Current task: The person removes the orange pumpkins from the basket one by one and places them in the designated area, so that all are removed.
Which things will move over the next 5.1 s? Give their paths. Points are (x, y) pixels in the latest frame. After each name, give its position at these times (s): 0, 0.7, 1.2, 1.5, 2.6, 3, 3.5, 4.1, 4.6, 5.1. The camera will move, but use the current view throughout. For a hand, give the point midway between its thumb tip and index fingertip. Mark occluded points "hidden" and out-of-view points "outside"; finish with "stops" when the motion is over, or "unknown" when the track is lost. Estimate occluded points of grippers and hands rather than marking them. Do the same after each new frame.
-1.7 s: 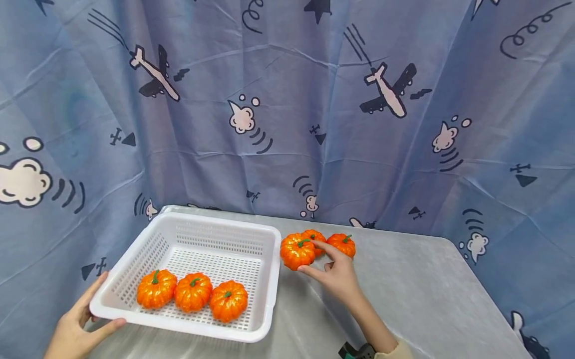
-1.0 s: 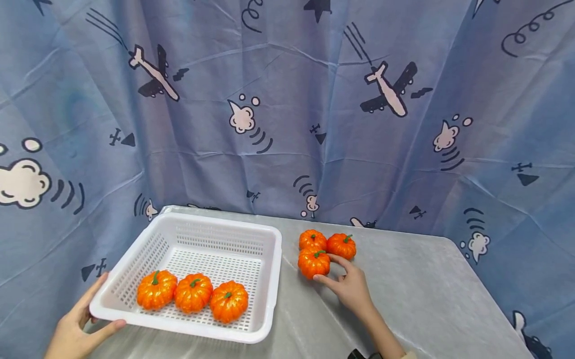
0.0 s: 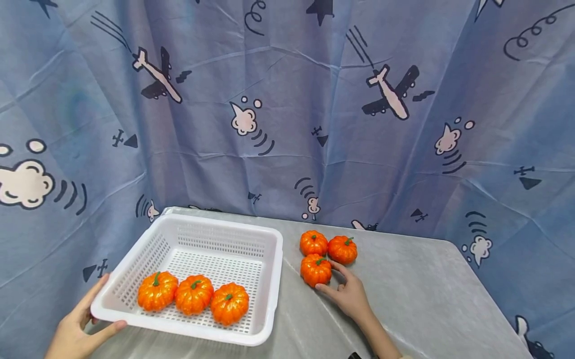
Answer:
right hand: (330, 272) (332, 270) (337, 265) (338, 258) (284, 237) (266, 232) (240, 224) (214, 258) (225, 287) (240, 294)

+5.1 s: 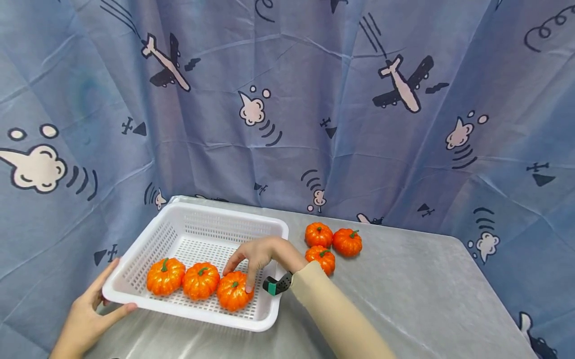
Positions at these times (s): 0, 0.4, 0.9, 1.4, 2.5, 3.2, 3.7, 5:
small orange pumpkin: (235, 291) (236, 293) (232, 293) (233, 289) (231, 273) (241, 258) (246, 253) (300, 253)
right hand: (245, 283) (250, 286) (247, 286) (247, 281) (246, 267) (256, 255) (262, 251) (316, 254)

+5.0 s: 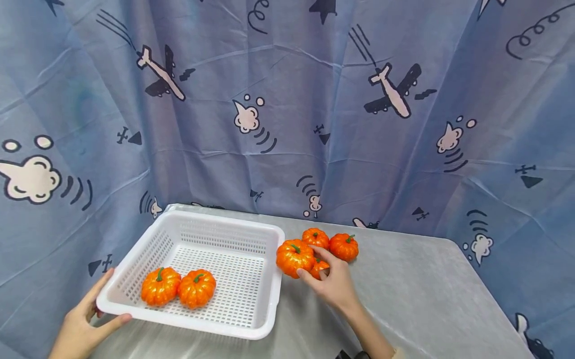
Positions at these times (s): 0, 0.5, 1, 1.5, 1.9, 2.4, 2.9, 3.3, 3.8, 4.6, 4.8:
small orange pumpkin: (296, 258) (326, 255) (346, 254) (353, 261) (349, 268) (348, 271) stops
right hand: (311, 258) (342, 256) (362, 256) (368, 262) (365, 268) (363, 272) (362, 271) (363, 271) (368, 267) (336, 251) (322, 249)

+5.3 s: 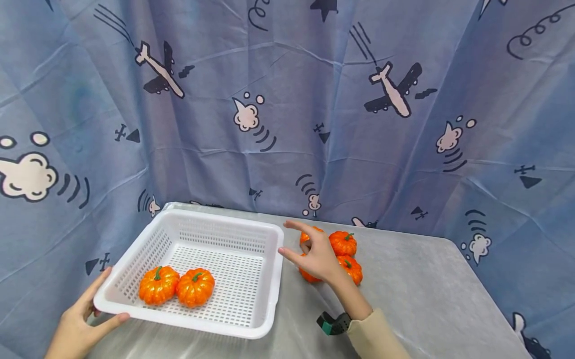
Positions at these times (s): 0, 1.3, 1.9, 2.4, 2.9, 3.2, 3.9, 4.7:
right hand: (291, 236) (236, 224) (212, 227) (201, 233) (198, 251) (202, 272) (212, 282) (213, 284)

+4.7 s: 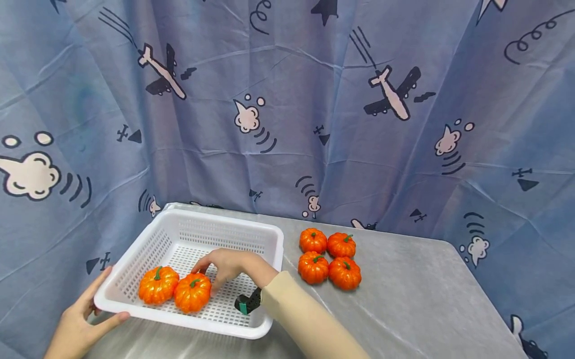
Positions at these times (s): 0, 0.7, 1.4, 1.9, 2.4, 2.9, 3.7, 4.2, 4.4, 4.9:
small orange pumpkin: (192, 292) (190, 293) (191, 277) (199, 264) (217, 259) (242, 255) (285, 260) (310, 270) (313, 277) (314, 288)
right hand: (213, 284) (210, 284) (209, 271) (219, 260) (235, 258) (260, 256) (303, 265) (326, 275) (330, 282) (330, 293)

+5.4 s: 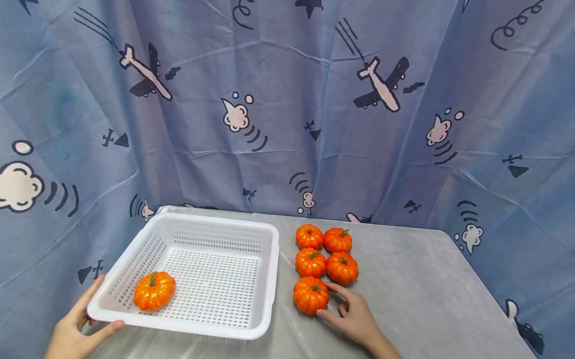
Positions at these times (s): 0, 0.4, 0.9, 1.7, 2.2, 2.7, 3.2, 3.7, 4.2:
right hand: (327, 295) (327, 296) (328, 295) (317, 273) (289, 260) (264, 261) (248, 257) (230, 251) (210, 247)

